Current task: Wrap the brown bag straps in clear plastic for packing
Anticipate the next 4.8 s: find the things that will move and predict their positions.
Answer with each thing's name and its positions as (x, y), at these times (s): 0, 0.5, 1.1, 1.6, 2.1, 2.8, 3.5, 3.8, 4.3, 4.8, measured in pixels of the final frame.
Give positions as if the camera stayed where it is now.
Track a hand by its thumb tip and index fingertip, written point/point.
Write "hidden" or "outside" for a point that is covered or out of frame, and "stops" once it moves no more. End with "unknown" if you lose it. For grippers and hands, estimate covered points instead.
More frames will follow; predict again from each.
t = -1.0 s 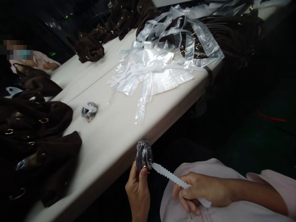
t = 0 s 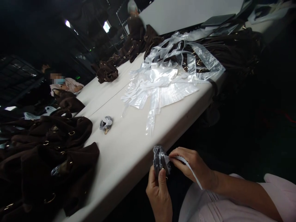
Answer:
coiled strap wrapped in clear plastic: (160, 162) (172, 159) (186, 147) (187, 149) (187, 149) (188, 149) (187, 148) stops
white serrated plastic tie: (186, 163) (188, 159) (200, 154) (199, 153) (202, 157) (201, 155) (202, 155) (200, 155) (194, 153) (193, 154)
right hand: (171, 161)/(170, 162) (170, 160)/(165, 161) (185, 152)/(179, 149) (186, 150)/(184, 153) (193, 159)/(189, 150) (195, 160)/(194, 142) (194, 172)/(193, 175) (188, 167)/(188, 167) (189, 162)/(185, 160) (192, 154)/(191, 156)

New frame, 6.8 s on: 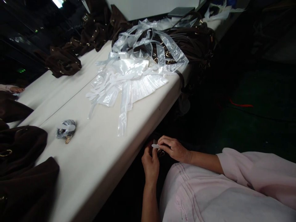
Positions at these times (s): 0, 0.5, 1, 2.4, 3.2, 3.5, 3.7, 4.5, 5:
coiled strap wrapped in clear plastic: (156, 147) (155, 148) (155, 146) (157, 147) (155, 150) (153, 151) (153, 149) (161, 140) (159, 142)
white serrated plastic tie: (156, 146) (154, 146) (155, 145) hidden (157, 148) (157, 149) (157, 148) (160, 143) (166, 136)
left hand: (155, 148)/(153, 142) (153, 146)/(153, 144) (153, 147)/(153, 144) (152, 150)/(157, 148) (152, 145)/(154, 146) (150, 146)/(151, 147) (149, 146)/(150, 146) (155, 144)/(155, 145) (150, 154)/(145, 142)
right hand: (159, 147)/(158, 148) (156, 146)/(154, 147) (155, 144)/(157, 145) (156, 144)/(155, 145) (160, 147)/(162, 153) (162, 146)/(164, 152) (163, 146)/(165, 151) (161, 135)/(163, 140) (164, 133)/(164, 137)

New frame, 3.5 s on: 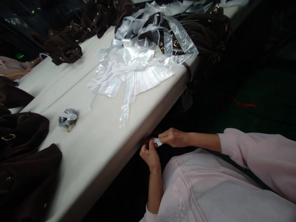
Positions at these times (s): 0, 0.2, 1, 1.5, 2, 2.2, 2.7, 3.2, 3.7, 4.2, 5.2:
coiled strap wrapped in clear plastic: (153, 143) (153, 142) (162, 134) (161, 135) (177, 150) (179, 149) (160, 134) (152, 137) (151, 141) (153, 141) (145, 144)
white serrated plastic tie: (157, 142) (157, 140) (161, 136) (168, 130) (185, 146) (184, 143) (166, 128) (155, 130) (151, 139) (151, 140) (156, 136)
left hand: (151, 139)/(152, 139) (150, 139)/(150, 139) (156, 137)/(156, 138) (151, 146)/(146, 134) (153, 139)/(159, 133) (151, 144)/(154, 136) (158, 150)/(158, 143) (149, 152)/(145, 146) (143, 154)/(138, 145) (152, 151)/(150, 145) (150, 154)/(136, 151)
right hand: (163, 139)/(165, 145) (164, 139)/(166, 144) (163, 128)/(164, 134) (166, 127)/(165, 131) (179, 138)/(180, 143) (179, 138)/(184, 141) (167, 123)/(166, 129) (161, 131)/(160, 132) (160, 141)/(156, 140) (159, 137)/(159, 140) (159, 135)/(152, 141)

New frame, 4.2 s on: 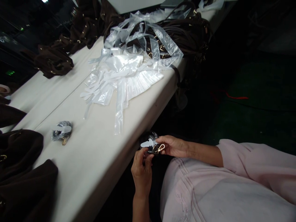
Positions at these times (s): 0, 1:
coiled strap wrapped in clear plastic: (151, 144) (140, 149)
left hand: (151, 154)/(148, 149) (148, 158)/(131, 157)
right hand: (156, 140)/(157, 143) (153, 138)/(147, 145)

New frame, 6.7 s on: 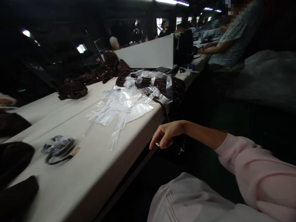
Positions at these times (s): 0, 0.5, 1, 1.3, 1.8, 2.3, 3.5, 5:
brown strap with gold buckle: (158, 145) (152, 149) (147, 168) (149, 165) (142, 168) (146, 168) hidden (146, 172)
right hand: (163, 149)/(152, 149) (164, 141)/(158, 142) (161, 156)/(155, 158) (165, 156)/(159, 155) (166, 145)/(157, 146) (162, 154)/(154, 152) (152, 168)/(150, 166) (152, 172)/(145, 162)

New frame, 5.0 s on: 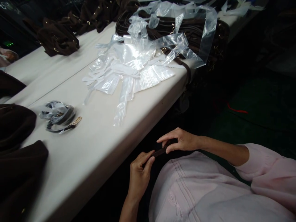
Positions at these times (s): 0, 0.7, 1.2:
brown strap with gold buckle: (159, 152) (158, 150) (150, 139)
left hand: (154, 158)/(156, 152) (159, 153)/(157, 149) (136, 152)/(140, 151)
right hand: (166, 153)/(157, 142) (160, 152)/(154, 144) (182, 111)/(179, 111)

